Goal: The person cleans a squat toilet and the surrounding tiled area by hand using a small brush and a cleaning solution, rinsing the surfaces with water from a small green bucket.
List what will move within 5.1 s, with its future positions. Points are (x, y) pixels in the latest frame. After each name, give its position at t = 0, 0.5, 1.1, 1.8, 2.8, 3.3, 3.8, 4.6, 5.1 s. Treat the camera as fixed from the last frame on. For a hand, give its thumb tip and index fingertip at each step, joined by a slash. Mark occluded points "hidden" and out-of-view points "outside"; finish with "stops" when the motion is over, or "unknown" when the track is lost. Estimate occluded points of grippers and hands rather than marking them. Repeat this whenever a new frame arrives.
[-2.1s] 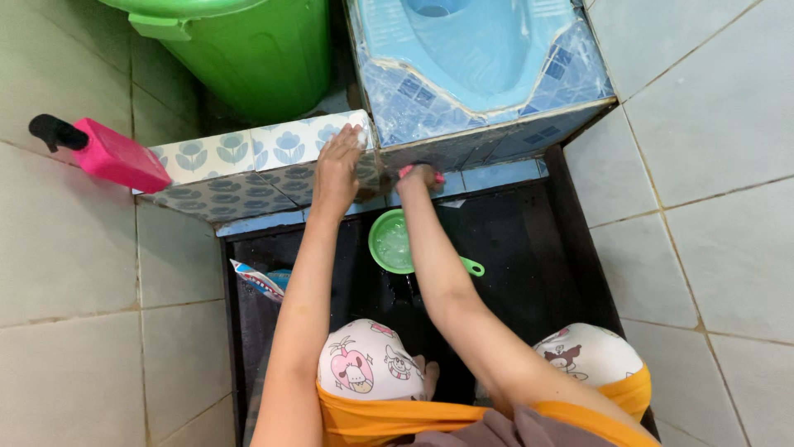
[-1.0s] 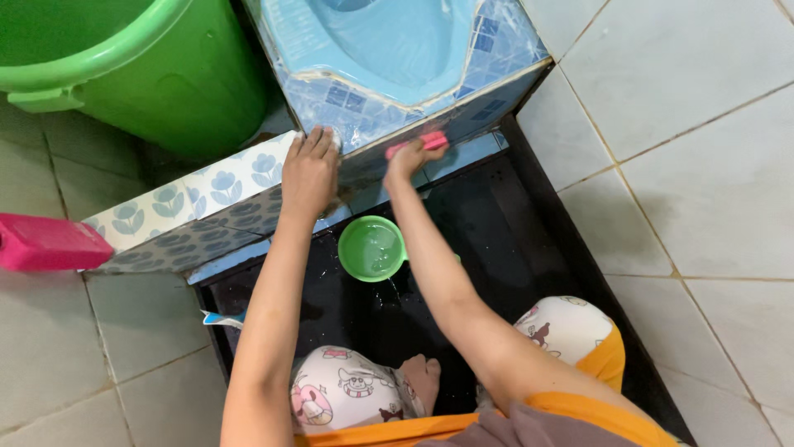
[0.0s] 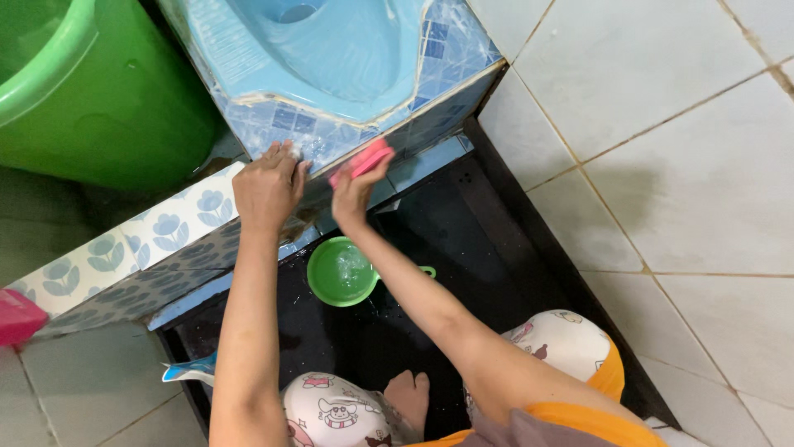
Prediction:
pink scrub brush: (363, 161) (426, 121) (424, 121) (431, 139) (345, 177) (410, 132) (457, 113) (402, 130) (451, 107)
right hand: (350, 166)/(390, 160) (417, 118)/(462, 110) (414, 122)/(457, 111) (440, 128)/(441, 128) (334, 182)/(373, 166) (402, 136)/(438, 128) (453, 109)/(479, 104) (390, 137)/(433, 118) (443, 106)/(476, 100)

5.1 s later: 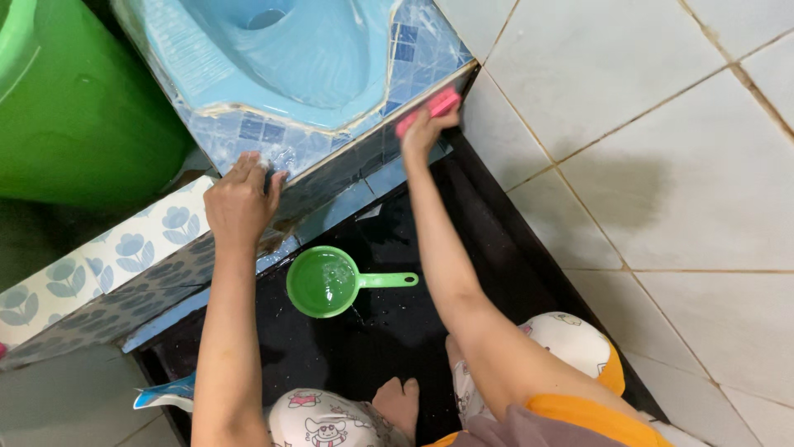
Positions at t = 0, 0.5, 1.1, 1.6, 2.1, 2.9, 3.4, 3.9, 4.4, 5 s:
pink scrub brush: (429, 110) (442, 115) (438, 134) (412, 149) (373, 173) (357, 170) (363, 169) (383, 173) (297, 211) (279, 202)
left hand: (279, 172)/(263, 165) (283, 169)/(266, 164) (288, 170)/(269, 168) (293, 176)/(268, 169) (296, 178)/(268, 170) (297, 179)/(274, 169) (299, 184)/(275, 176) (295, 190)/(271, 183) (229, 243)/(207, 230) (227, 290)/(213, 282)
right hand: (421, 110)/(455, 103) (443, 109)/(470, 106) (432, 130)/(447, 126) (414, 139)/(431, 138) (372, 170)/(387, 162) (348, 176)/(387, 164) (365, 168)/(387, 163) (385, 165)/(392, 166) (279, 221)/(324, 201) (290, 202)/(273, 213)

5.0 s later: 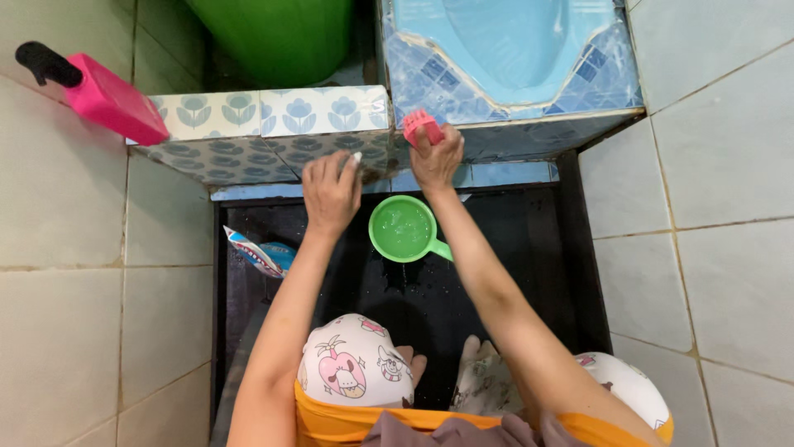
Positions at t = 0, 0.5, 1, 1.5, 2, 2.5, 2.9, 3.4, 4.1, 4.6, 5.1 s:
pink scrub brush: (422, 127) (460, 172) (451, 179) (391, 187) (395, 184) (457, 176) (504, 175) (477, 180) (544, 176) (509, 177) (454, 183)
small green water dipper: (403, 228) (401, 228) (362, 250) (370, 253) stops
left hand: (355, 169)/(353, 156) (371, 226)/(370, 209) (334, 239)/(337, 224) (361, 231)/(357, 226) (403, 188)/(414, 178) (402, 230)/(385, 202) (381, 235)/(385, 222) (383, 224)/(383, 223) (383, 227)/(396, 204) (389, 221)/(402, 208) (389, 221)/(401, 210)
right hand: (421, 134)/(423, 130) (461, 190)/(456, 163) (451, 192)/(450, 168) (397, 198)/(395, 184) (403, 197)/(409, 180) (453, 186)/(460, 169) (493, 183)/(510, 167) (467, 187)/(479, 177) (530, 180)/(549, 175) (496, 187)/(515, 171) (443, 196)/(458, 175)

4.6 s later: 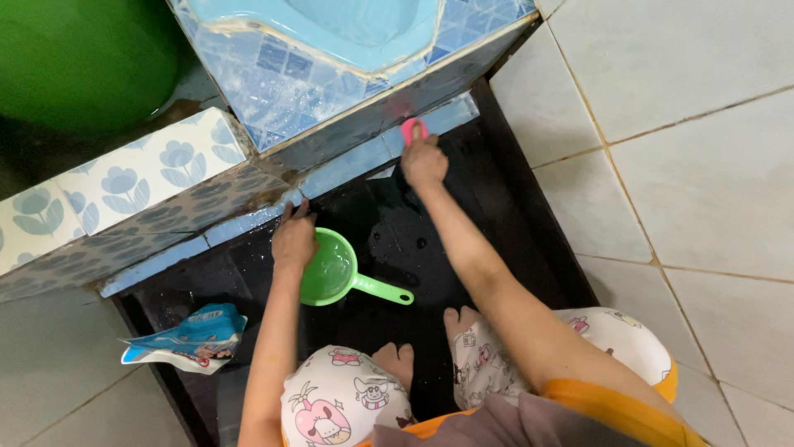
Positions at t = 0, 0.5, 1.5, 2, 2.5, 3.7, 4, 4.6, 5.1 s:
pink scrub brush: (414, 132) (361, 162) (381, 139) (269, 162) (248, 171) (202, 182) (124, 210) (157, 211) (222, 194)
small green water dipper: (323, 266) (323, 266) (304, 292) (296, 303) (294, 306) (236, 355) stops
blue and white detergent pouch: (190, 340) (190, 340) (190, 340) (190, 340) (190, 340) (158, 364) (159, 403) (121, 417) (121, 417)
left hand: (308, 235)/(316, 215) (308, 235)/(317, 216) (275, 278)/(281, 269) (258, 294)/(262, 285) (258, 296)/(259, 286) (140, 381)/(88, 387) (101, 423)/(58, 423) (124, 385)/(78, 394) (253, 310)/(216, 292)
right hand: (406, 147)/(418, 123) (356, 181)/(361, 153) (370, 156)/(378, 129) (255, 182)/(261, 161) (239, 178)/(238, 167) (216, 176)/(179, 199) (152, 192)/(97, 236) (176, 210)/(129, 224) (246, 194)/(208, 205)

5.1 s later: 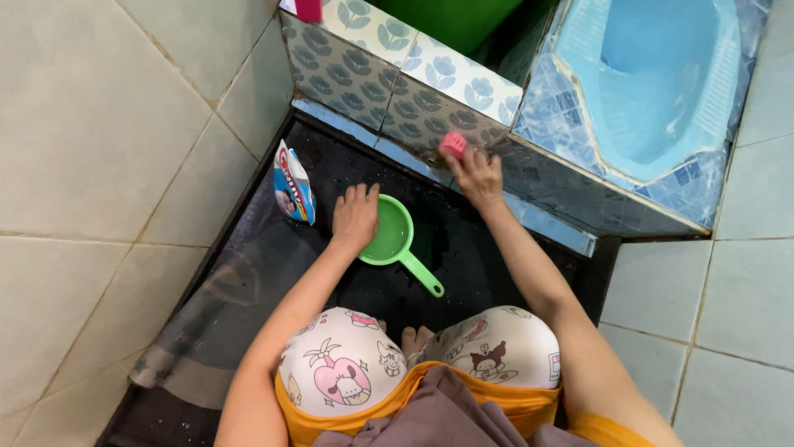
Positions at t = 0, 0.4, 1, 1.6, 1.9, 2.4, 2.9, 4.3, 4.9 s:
pink scrub brush: (454, 147) (442, 137) (439, 158) (441, 160) (425, 154) (444, 160) (455, 164) (426, 153) (398, 122)
small green water dipper: (383, 231) (383, 231) (382, 218) (383, 218) (385, 216) (390, 218) (395, 218) (380, 209) (389, 216)
left hand: (376, 219)/(376, 185) (380, 231)/(379, 188) (354, 209)/(361, 192) (356, 206)/(362, 192) (360, 203)/(364, 191) (363, 206)/(369, 193) (368, 208)/(372, 196) (352, 200)/(355, 186) (368, 206)/(374, 178)
right hand: (460, 160)/(444, 143) (452, 155)/(433, 138) (450, 171)/(428, 157) (453, 170)/(426, 158) (433, 165)/(414, 149) (444, 172)/(422, 157) (453, 174)/(433, 160) (422, 166)/(401, 150) (388, 124)/(374, 119)

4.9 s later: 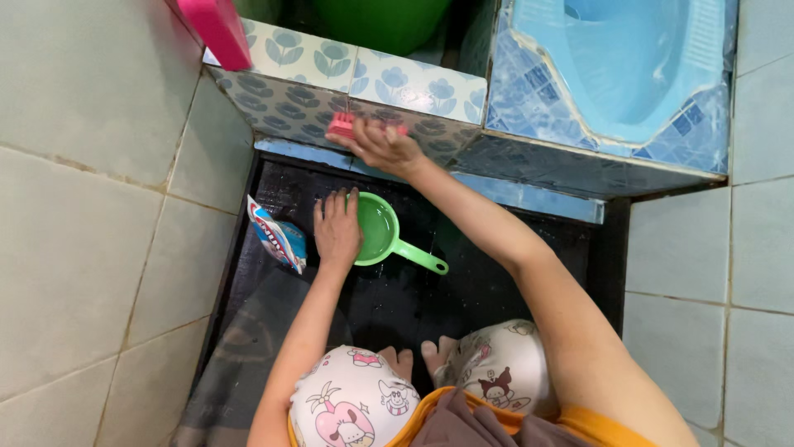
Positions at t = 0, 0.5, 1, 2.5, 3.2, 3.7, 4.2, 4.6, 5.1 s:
pink scrub brush: (360, 128) (412, 118) (480, 87) (404, 71) (448, 65) (361, 38) (502, 63) (504, 81) (508, 98)
left hand: (350, 219)/(349, 189) (355, 204)/(342, 167) (363, 122)/(346, 90) (369, 103)/(349, 81) (366, 108)/(346, 94) (350, 99)/(341, 87) (358, 99)/(348, 91) (371, 98)/(365, 85) (422, 112)/(409, 89)
right hand: (351, 132)/(331, 133) (404, 125)/(386, 120) (472, 112)/(467, 72) (399, 96)/(383, 55) (446, 85)/(439, 42) (348, 60)/(338, 17) (480, 81)/(487, 38) (488, 94)/(499, 61) (493, 113)/(501, 78)

